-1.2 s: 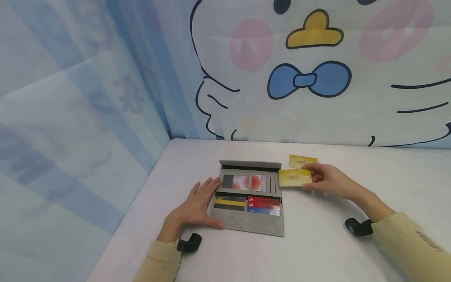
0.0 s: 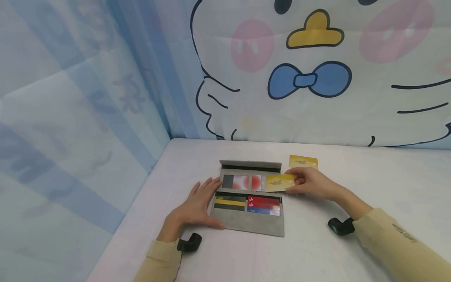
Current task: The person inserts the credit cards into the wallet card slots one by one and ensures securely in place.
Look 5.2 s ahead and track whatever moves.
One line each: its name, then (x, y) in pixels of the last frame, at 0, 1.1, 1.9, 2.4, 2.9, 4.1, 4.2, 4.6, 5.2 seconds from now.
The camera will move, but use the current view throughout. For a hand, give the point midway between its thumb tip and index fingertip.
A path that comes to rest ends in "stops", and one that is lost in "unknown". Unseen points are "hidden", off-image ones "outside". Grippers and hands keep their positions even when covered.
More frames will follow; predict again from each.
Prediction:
yellow credit card: (279, 183) (271, 183) stops
right hand: (286, 182) (275, 183) (274, 183) (269, 183) (269, 183) (297, 170) (301, 168) (310, 164) (312, 164)

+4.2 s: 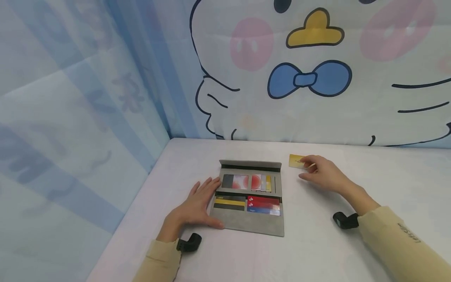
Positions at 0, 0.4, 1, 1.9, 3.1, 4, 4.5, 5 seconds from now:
yellow credit card: (302, 161) (302, 161) (303, 162) (303, 161) (295, 178) (286, 183) (282, 183) (281, 183)
right hand: (301, 168) (310, 164) (312, 164) (311, 161) (304, 179) (294, 182) (290, 183) (289, 183)

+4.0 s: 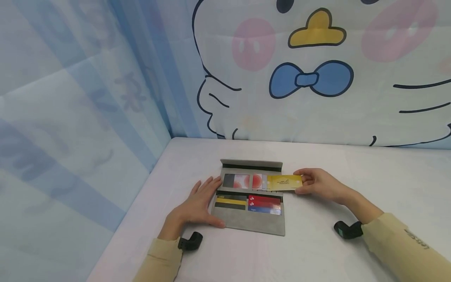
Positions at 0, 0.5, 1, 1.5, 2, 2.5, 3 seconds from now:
yellow credit card: (287, 183) (283, 182) (282, 183) (281, 183) (275, 182) stops
right hand: (295, 182) (291, 182) (290, 182) (289, 183) (275, 183) stops

